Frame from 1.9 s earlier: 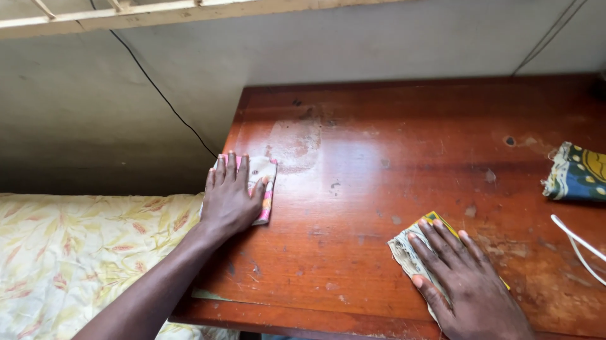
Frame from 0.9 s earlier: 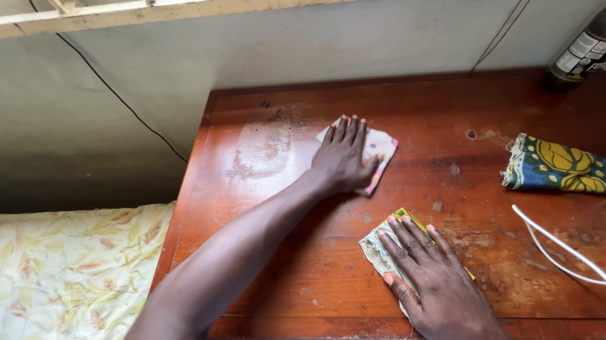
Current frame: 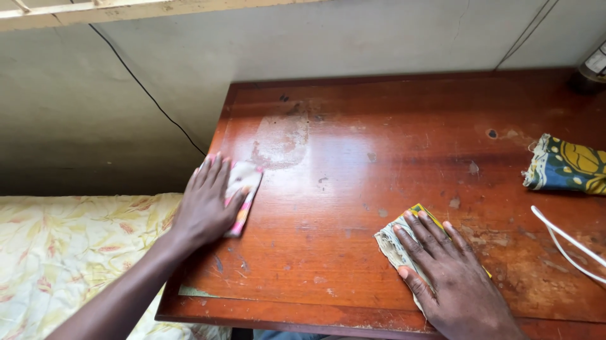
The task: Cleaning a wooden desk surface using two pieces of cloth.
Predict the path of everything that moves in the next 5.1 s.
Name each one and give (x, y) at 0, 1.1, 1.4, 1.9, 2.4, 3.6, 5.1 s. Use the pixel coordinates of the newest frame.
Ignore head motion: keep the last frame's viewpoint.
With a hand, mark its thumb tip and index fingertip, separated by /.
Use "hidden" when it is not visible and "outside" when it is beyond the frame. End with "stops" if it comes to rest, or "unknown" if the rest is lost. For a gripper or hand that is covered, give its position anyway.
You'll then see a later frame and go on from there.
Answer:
pink and white cloth: (230, 195) (308, 265) (311, 182) (335, 140) (343, 219) (218, 273) (249, 134)
left hand: (245, 190)/(225, 157) (332, 268)/(317, 214) (330, 180)/(314, 145) (357, 132)/(330, 106) (366, 217)/(356, 172) (237, 265)/(222, 222) (266, 122)/(252, 101)

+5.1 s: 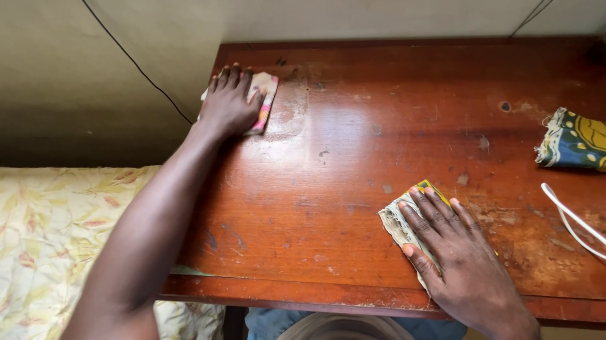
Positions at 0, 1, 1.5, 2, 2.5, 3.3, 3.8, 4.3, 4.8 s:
pink and white cloth: (242, 102) (288, 228) (279, 124) (284, 146) (294, 121) (285, 194) (274, 257) (269, 251) (275, 253)
yellow patterned frayed cloth: (431, 229) (432, 227) (431, 230) (432, 227) (433, 229) (435, 230) (389, 252) (323, 144) (326, 122)
left hand: (261, 89)/(245, 65) (302, 237)/(315, 182) (299, 114)/(297, 82) (310, 160)/(320, 122) (315, 114)/(298, 84) (317, 190)/(311, 153) (309, 261)/(296, 208) (308, 254)/(290, 207) (309, 251)/(288, 209)
right hand: (407, 250)/(403, 202) (409, 249)/(405, 200) (409, 250)/(404, 201) (409, 250)/(405, 202) (410, 250)/(404, 201) (410, 251)/(405, 202) (365, 279)/(362, 224) (306, 164)/(297, 133) (306, 133)/(304, 102)

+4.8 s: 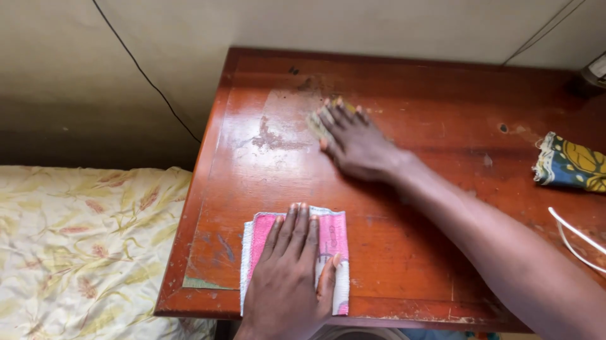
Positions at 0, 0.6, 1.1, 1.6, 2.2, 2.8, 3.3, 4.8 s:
pink and white cloth: (296, 261) (306, 262) (315, 257) (320, 253) (330, 248) (324, 134) (326, 85) (267, 66)
yellow patterned frayed cloth: (339, 129) (444, 291) (417, 289) (437, 255) (425, 234) (384, 133) (380, 90) (408, 70)
left hand: (331, 259)/(308, 215) (346, 274)/(319, 226) (361, 277)/(341, 220) (360, 268)/(344, 216) (369, 269)/(358, 211) (356, 134)/(345, 103) (360, 81)/(343, 60) (289, 60)/(281, 42)
right hand: (320, 139)/(316, 108) (419, 327)/(404, 267) (377, 331)/(383, 271) (485, 239)/(513, 186) (392, 252)/(389, 200) (359, 135)/(361, 108) (360, 90)/(360, 72) (384, 68)/(394, 43)

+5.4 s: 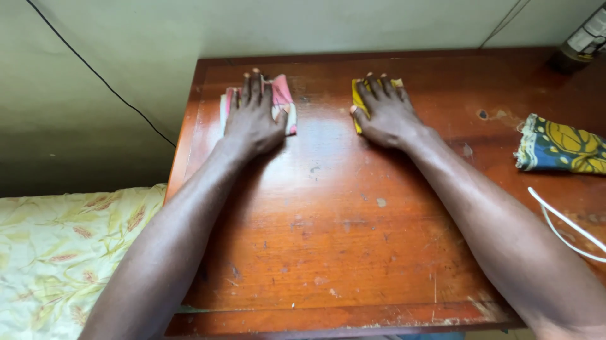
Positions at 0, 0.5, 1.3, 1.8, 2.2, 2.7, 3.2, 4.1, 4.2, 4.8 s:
pink and white cloth: (259, 108) (303, 196) (331, 301) (350, 199) (365, 123) (391, 226) (401, 277) (325, 314) (340, 307) (241, 258)
yellow patterned frayed cloth: (380, 105) (378, 193) (415, 306) (415, 203) (424, 130) (462, 232) (482, 294) (404, 314) (418, 312) (333, 262)
left hand: (286, 105)/(265, 77) (334, 204)/(324, 159) (366, 328)/(360, 265) (397, 226)/(373, 165) (398, 144)/(386, 95) (433, 255)/(419, 190) (449, 320)/(433, 244) outside/(346, 278) (370, 332)/(365, 270) (276, 262)/(270, 212)
right hand: (353, 106)/(361, 77) (345, 203)/(349, 162) outside/(381, 268) (388, 214)/(393, 167) (390, 137)/(397, 100) (429, 254)/(439, 195) (429, 330)/(451, 245) outside/(370, 279) outside/(389, 273) (304, 279)/(308, 221)

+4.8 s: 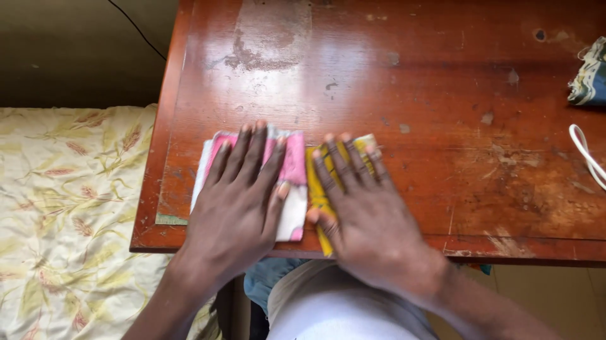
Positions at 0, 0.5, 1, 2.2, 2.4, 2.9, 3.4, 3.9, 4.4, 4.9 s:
pink and white cloth: (251, 184) (270, 201) (187, 190) (228, 185) (239, 220) (224, 207) (230, 194) (213, 196) (209, 203) (207, 135)
yellow patterned frayed cloth: (348, 192) (398, 207) (437, 176) (316, 161) (323, 196) (307, 180) (309, 156) (253, 149) (269, 161) (278, 114)
left hand: (288, 189)/(282, 138) (300, 195)/(284, 150) (219, 188)/(205, 145) (262, 183)/(237, 138) (272, 224)/(260, 174) (258, 212)/(254, 168) (266, 190)/(238, 148) (240, 178)/(205, 144) (242, 192)/(203, 164) (239, 138)/(220, 100)
right hand: (316, 207)/(323, 150) (373, 220)/(373, 159) (408, 184)/(419, 132) (296, 182)/(292, 129) (307, 220)/(287, 162) (292, 207)/(266, 156) (289, 178)/(276, 124) (237, 168)/(217, 133) (252, 181)/(238, 129) (250, 132)/(245, 89)

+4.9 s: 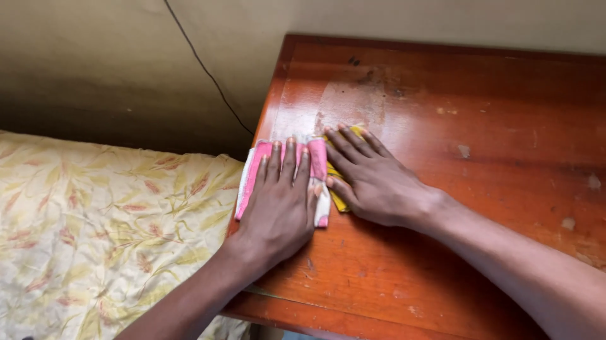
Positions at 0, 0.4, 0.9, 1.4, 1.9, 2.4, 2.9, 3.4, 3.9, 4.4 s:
pink and white cloth: (284, 181) (290, 236) (297, 192) (306, 231) (282, 214) (286, 187) (304, 197) (306, 201) (318, 189) (303, 166)
yellow patterned frayed cloth: (352, 167) (339, 184) (348, 145) (325, 148) (346, 142) (337, 117) (316, 128) (338, 138) (307, 115) (378, 85)
left hand: (314, 187)/(299, 150) (326, 247)/(311, 199) (330, 206)/(319, 160) (341, 245)/(330, 200) (317, 224)/(296, 186) (320, 197)/(301, 162) (335, 217)/(322, 171) (347, 226)/(319, 171) (343, 206)/(330, 163) (329, 174)/(314, 140)
right hand: (325, 182)/(322, 141) (327, 200)/(316, 159) (335, 163)/(321, 126) (303, 173)/(284, 149) (346, 164)/(308, 132) (320, 146)/(301, 108) (308, 149)/(279, 129) (327, 151)/(313, 131) (298, 133)/(271, 115) (366, 104)/(361, 96)

